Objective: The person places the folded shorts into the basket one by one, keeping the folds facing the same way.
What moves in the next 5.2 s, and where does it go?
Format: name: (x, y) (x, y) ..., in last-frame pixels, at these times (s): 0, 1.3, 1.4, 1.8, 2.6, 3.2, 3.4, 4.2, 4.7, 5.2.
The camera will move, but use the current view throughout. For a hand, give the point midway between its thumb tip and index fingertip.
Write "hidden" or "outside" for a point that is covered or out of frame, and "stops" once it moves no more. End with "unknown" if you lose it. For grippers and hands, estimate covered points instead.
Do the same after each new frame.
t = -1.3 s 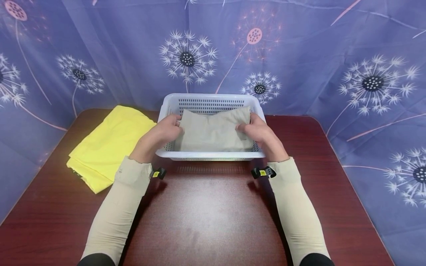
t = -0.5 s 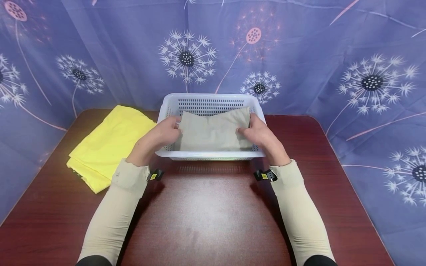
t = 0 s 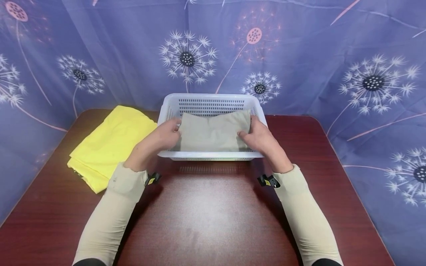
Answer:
left hand: (183, 127) (179, 128) (179, 129) (171, 131) (155, 133) (144, 135) (140, 135) (133, 140) stops
right hand: (247, 123) (246, 136) (246, 136) (247, 141) (252, 150) (255, 153) stops

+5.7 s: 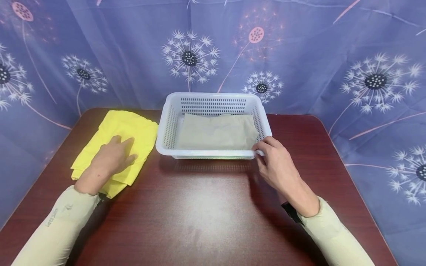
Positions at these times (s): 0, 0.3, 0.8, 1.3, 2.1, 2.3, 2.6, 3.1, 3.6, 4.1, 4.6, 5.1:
folded yellow shorts: (116, 150) (117, 152) (119, 156) (121, 161) (123, 167) (124, 169) (126, 171) (130, 176) (134, 181) (138, 186) (142, 190) (147, 193)
left hand: (136, 147) (135, 149) (135, 153) (135, 159) (127, 158) (127, 164) (130, 167) (133, 172) (136, 174) (140, 179) (145, 183) (150, 186)

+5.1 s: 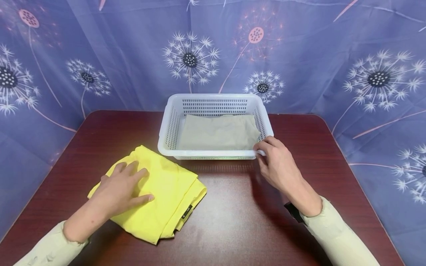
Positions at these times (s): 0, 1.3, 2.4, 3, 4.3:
folded yellow shorts: (149, 194) (171, 203) (186, 206) (194, 206) (211, 206)
left hand: (152, 186) (173, 195) (179, 198) (184, 198) (203, 199)

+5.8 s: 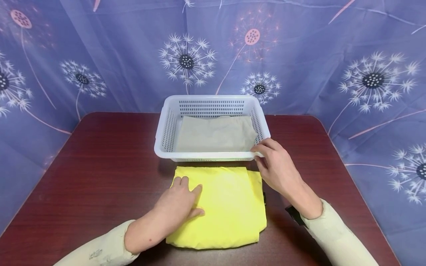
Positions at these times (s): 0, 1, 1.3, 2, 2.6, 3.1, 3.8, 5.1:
left hand: (204, 201) (182, 186) (175, 187) (176, 189) (180, 191) (181, 195) (183, 192) (185, 193)
right hand: (256, 155) (270, 164) (270, 167) (263, 170) (256, 177) (253, 183) (254, 194) (246, 189)

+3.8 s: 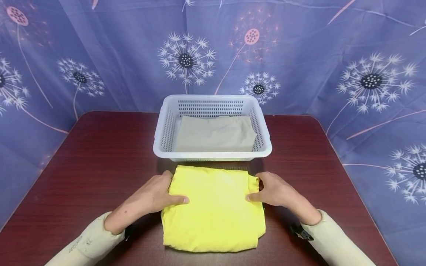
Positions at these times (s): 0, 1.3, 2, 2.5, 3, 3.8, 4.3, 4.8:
left hand: (182, 192) (184, 193) (192, 194) (192, 197) (190, 200) (186, 194) (184, 190) (186, 183)
right hand: (253, 193) (245, 189) (243, 195) (244, 193) (246, 191) (248, 191) (250, 188) (253, 180)

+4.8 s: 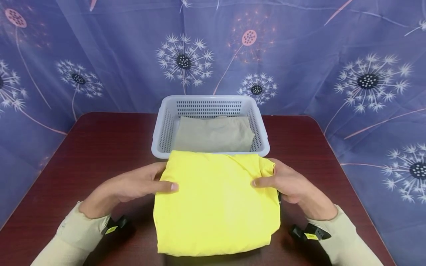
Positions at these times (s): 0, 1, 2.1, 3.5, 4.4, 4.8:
folded yellow shorts: (216, 203) (218, 190) (218, 171) (219, 155) (220, 142) (218, 137)
left hand: (184, 183) (183, 166) (181, 147) (178, 136) (177, 128) (175, 125)
right hand: (251, 180) (255, 166) (259, 154) (259, 139) (260, 130) (258, 124)

